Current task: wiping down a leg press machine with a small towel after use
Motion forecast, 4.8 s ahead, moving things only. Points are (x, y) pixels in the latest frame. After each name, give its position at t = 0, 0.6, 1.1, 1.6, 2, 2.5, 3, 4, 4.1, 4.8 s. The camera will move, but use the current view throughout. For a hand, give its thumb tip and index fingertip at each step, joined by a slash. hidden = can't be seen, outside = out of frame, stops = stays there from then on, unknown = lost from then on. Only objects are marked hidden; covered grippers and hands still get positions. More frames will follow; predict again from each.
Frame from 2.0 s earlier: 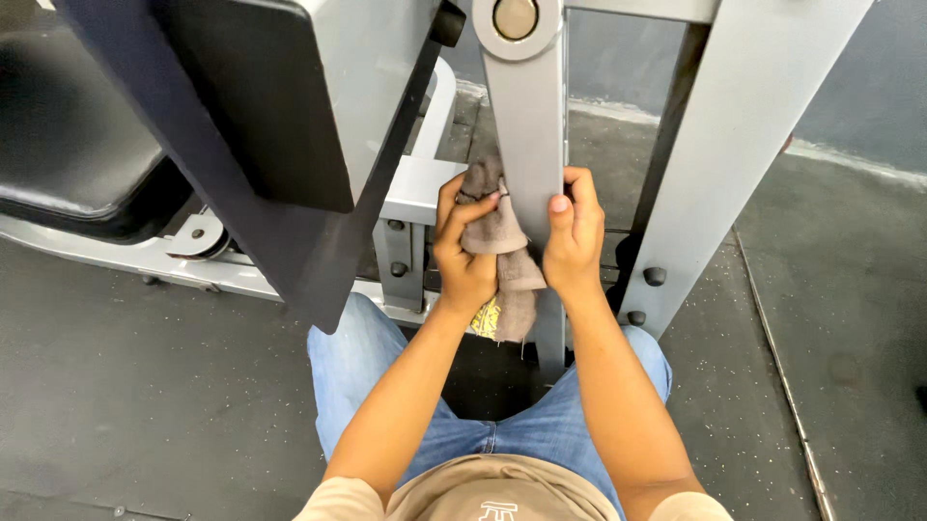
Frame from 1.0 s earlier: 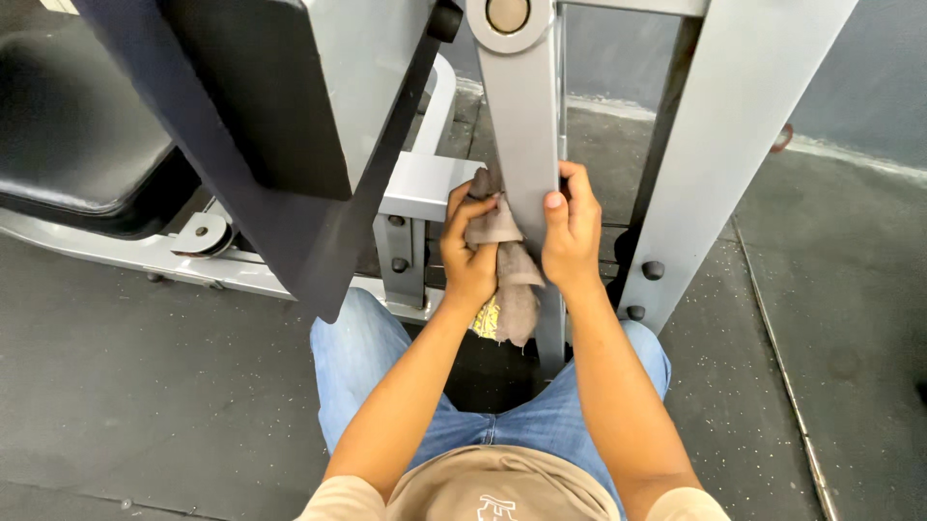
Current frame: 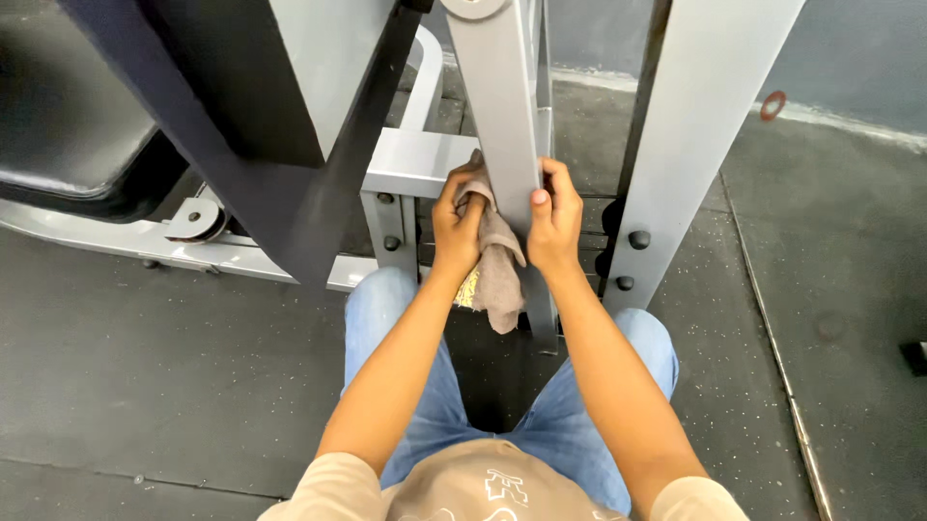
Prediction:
small gray-brown towel with yellow patch: (492, 246) (498, 258) (501, 262) (500, 260) (497, 253) (499, 262) (499, 259) (498, 257) (503, 272) (500, 262)
left hand: (482, 192)/(486, 180) (487, 202)/(493, 192) (485, 208)/(490, 195) (483, 206)/(488, 192) (483, 196)/(486, 180) (488, 204)/(492, 191) (487, 204)/(489, 190) (485, 203)/(488, 189) (489, 213)/(492, 201) (485, 213)/(485, 197)

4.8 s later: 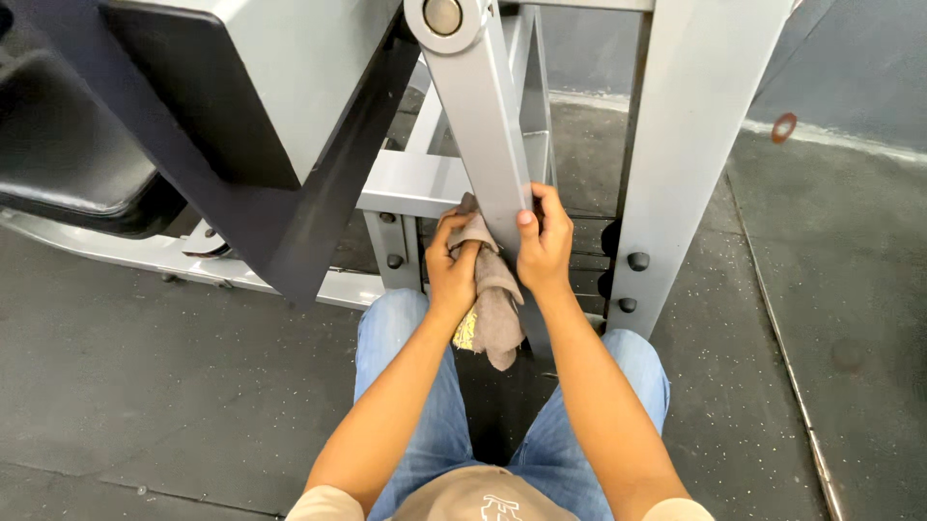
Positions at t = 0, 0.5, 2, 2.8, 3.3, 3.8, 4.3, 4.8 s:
small gray-brown towel with yellow patch: (490, 285) (490, 285) (500, 300) (504, 307) (482, 299) (459, 301) (435, 300) hidden
left hand: (476, 237)/(476, 221) (474, 233)/(472, 216) (484, 237)/(489, 232) (492, 224)/(491, 211) (486, 233)/(486, 229) (484, 238)/(487, 231) (477, 216)/(474, 206) (441, 187)/(444, 176)
right hand: (527, 208)/(521, 191) (527, 209)/(521, 192) (508, 214)/(517, 205) (510, 210)/(517, 197) (512, 210)/(513, 200) (501, 197)/(505, 185) (537, 214)/(530, 208) (541, 241)/(545, 231)

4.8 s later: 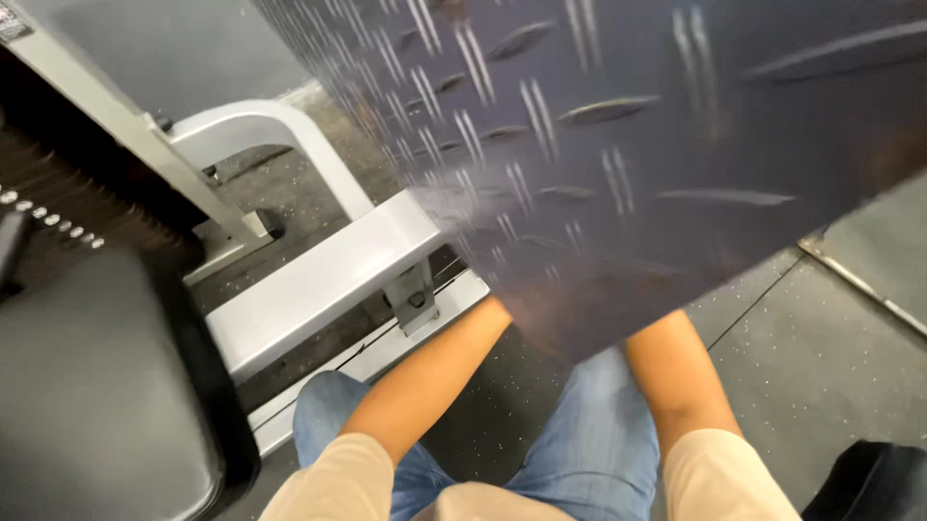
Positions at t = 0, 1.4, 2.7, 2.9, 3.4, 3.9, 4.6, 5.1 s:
small gray-brown towel with yellow patch: hidden (552, 246) (559, 223) (561, 222) (543, 210) (535, 201) (532, 194) (539, 208)
left hand: (465, 226)/(451, 215) (499, 168)/(484, 151) (525, 177)/(514, 158) (526, 173)/(521, 153) (507, 170)/(480, 149) (502, 162)/(494, 137) (502, 151)/(489, 128) (498, 163)/(495, 144)
right hand: (597, 217)/(569, 204) (603, 160)/(543, 123) (597, 141)/(578, 152) (592, 140)/(573, 150) (596, 141)/(577, 152) (595, 138)/(572, 150) (596, 140)/(572, 150) (580, 128)/(556, 147)

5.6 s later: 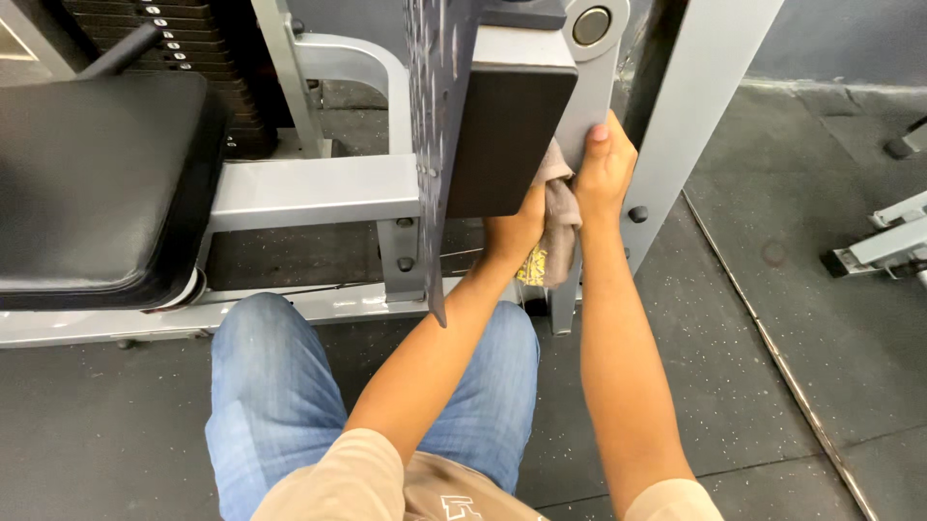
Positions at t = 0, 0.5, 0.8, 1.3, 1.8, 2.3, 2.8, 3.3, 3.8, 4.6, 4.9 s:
left hand: (541, 159)/(524, 136) (529, 159)/(518, 140) (530, 163)/(525, 146) (540, 173)/(530, 156) (537, 172)/(530, 156) (538, 170)/(528, 153) (539, 162)/(529, 151) (537, 162)/(516, 137) (535, 153)/(529, 127) (541, 156)/(527, 131) (547, 174)/(539, 152)

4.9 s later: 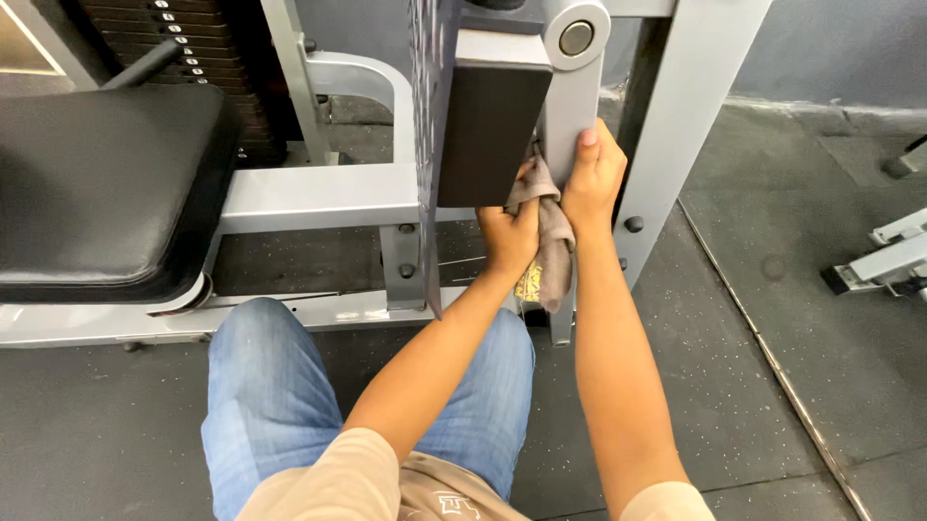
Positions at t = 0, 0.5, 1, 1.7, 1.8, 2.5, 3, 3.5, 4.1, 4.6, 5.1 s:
small gray-brown towel with yellow patch: (549, 232) (548, 229) (548, 222) (548, 228) (548, 215) (549, 226) (551, 222) (550, 222) (546, 213) (544, 222) (546, 231)
left hand: (542, 181)/(534, 159) (534, 177)/(518, 153) (531, 169)/(512, 146) (541, 174)/(529, 151) (537, 160)/(520, 135) (540, 172)/(530, 152) (540, 169)/(531, 146) (540, 163)/(529, 145) (527, 158)/(513, 137) (523, 167)/(509, 147) (531, 175)/(514, 154)
right hand: (594, 131)/(576, 155) (594, 131)/(578, 155) (594, 131)/(577, 153) (595, 124)/(576, 151) (592, 124)/(575, 151) (594, 125)/(577, 154) (594, 126)/(577, 153) (593, 127)/(576, 153) (592, 129)/(576, 153) (591, 128)/(575, 154) (588, 162)/(566, 180)

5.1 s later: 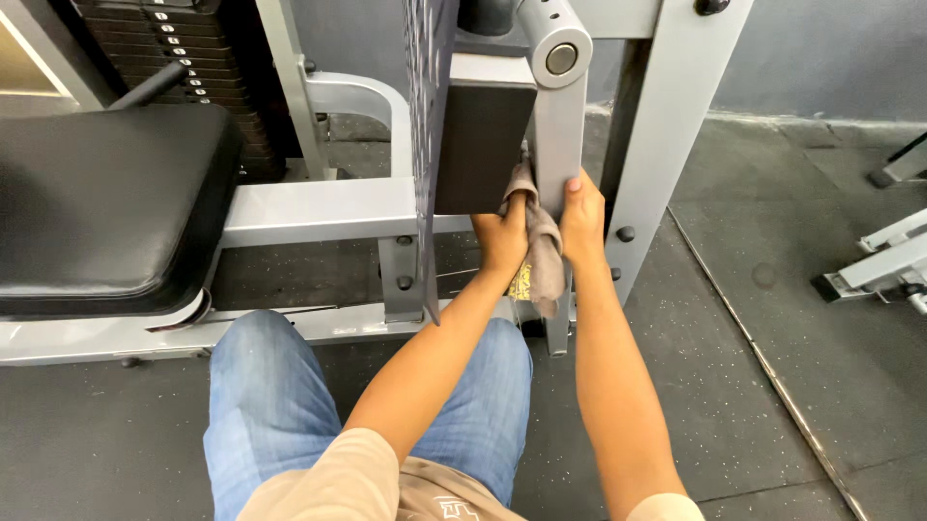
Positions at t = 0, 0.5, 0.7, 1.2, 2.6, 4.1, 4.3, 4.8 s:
left hand: (523, 185)/(507, 166) (520, 186)/(505, 167) (531, 199)/(522, 179) (530, 199)/(525, 177) (529, 205)/(525, 188) (523, 191)/(521, 179) (529, 204)/(525, 192) (529, 207)/(526, 189)

